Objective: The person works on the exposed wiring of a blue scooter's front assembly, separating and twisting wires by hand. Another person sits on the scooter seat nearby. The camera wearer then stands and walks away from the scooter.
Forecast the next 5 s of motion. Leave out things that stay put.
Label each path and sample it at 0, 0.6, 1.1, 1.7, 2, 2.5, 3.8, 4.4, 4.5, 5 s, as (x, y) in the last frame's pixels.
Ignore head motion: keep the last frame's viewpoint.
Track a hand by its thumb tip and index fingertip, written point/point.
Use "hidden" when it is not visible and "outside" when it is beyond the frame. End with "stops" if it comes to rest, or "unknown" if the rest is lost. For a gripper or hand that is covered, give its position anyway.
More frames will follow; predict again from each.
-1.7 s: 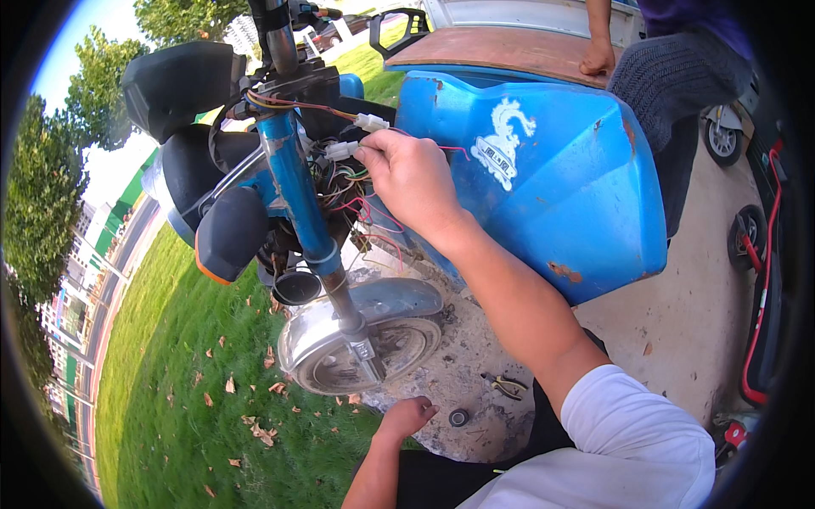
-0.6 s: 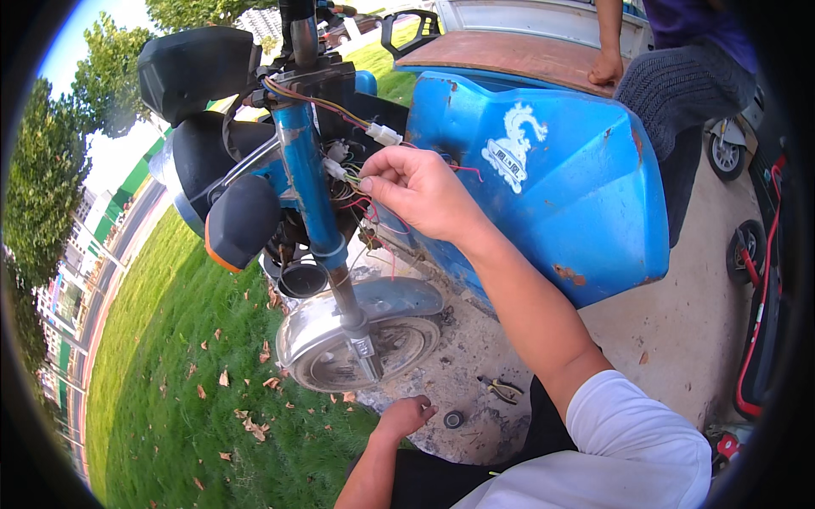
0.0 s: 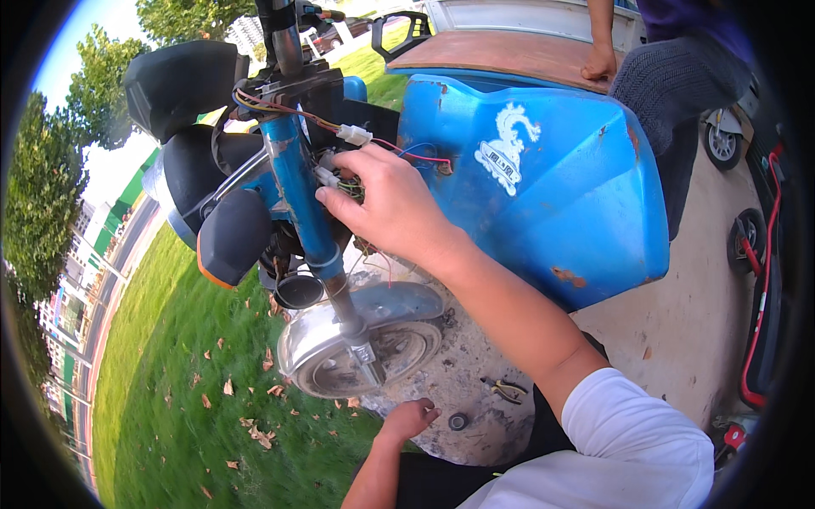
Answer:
white wire connector with colored wires: (327, 178) (343, 173) (348, 166) (350, 167) (331, 184) stops
black and yellow pliers: (506, 389) (506, 389) (506, 389) (506, 389) (506, 389) (506, 389) (498, 388) (459, 421) (456, 426) (462, 416)
right hand: (330, 191)/(338, 168) (342, 179)/(340, 167) (347, 170)/(341, 169) (359, 171)/(350, 166) (358, 166)/(355, 157) (429, 266)/(427, 247) (510, 396)/(514, 382) (469, 423)/(465, 410) (461, 425)/(458, 417) (469, 426)/(467, 416)

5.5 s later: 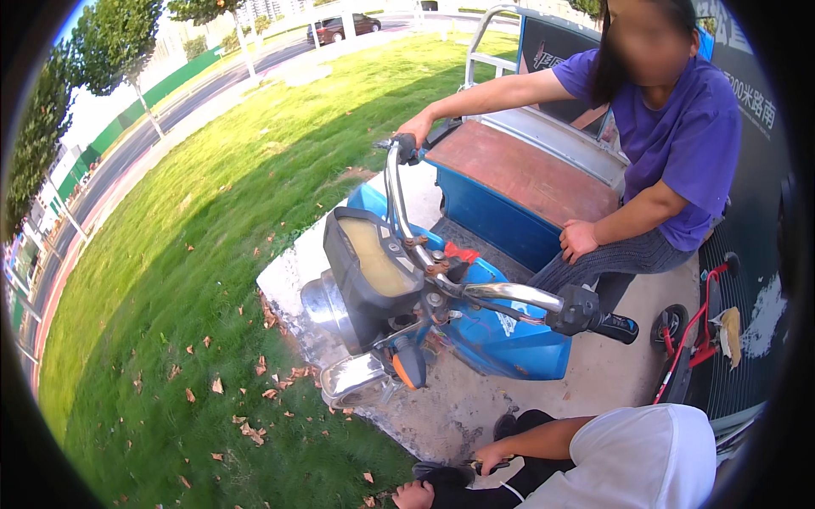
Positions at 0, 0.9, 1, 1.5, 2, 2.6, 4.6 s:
black and yellow pliers: (481, 466) (508, 471) (515, 473) (495, 495) outside (539, 439) (604, 424)
left hand: (428, 486)/(420, 487) (505, 448)/(502, 452) (506, 450)/(506, 455) (502, 467)/(504, 476) outside (554, 420)/(541, 431) (623, 407)/(607, 422)
right hand: (483, 477)/(488, 470) (509, 499)/(510, 466) (520, 500)/(517, 473) (594, 474)/(580, 458) (646, 428)/(641, 422) (671, 403)/(668, 398) unknown

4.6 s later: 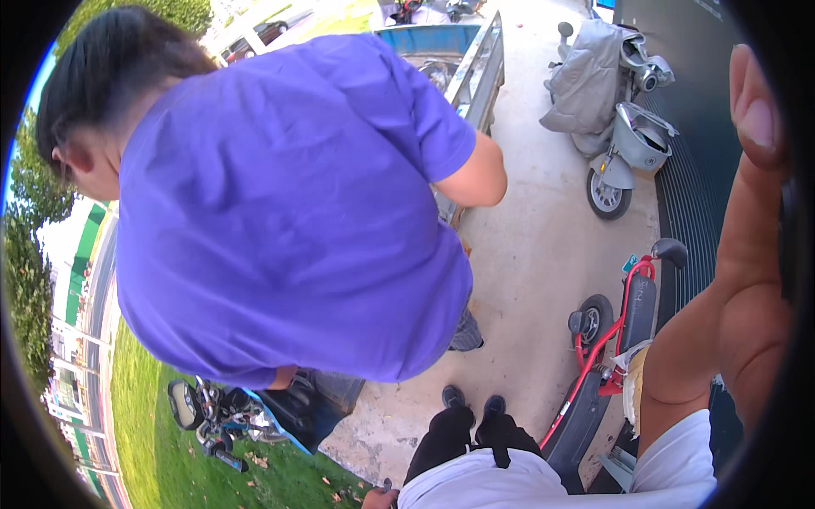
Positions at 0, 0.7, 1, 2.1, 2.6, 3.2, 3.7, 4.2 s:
black and yellow pliers: (386, 487) hidden hidden (530, 66) (519, 18) (521, 6) (505, 11) (496, 5)
left hand: (396, 482)/(389, 486) (329, 119)/(324, 118) (311, 140)/(316, 135) (533, 66)/(527, 69) (523, 18)/(521, 18) (523, 5)/(522, 6) (509, 10)/(506, 12) (498, 4)/(496, 7)

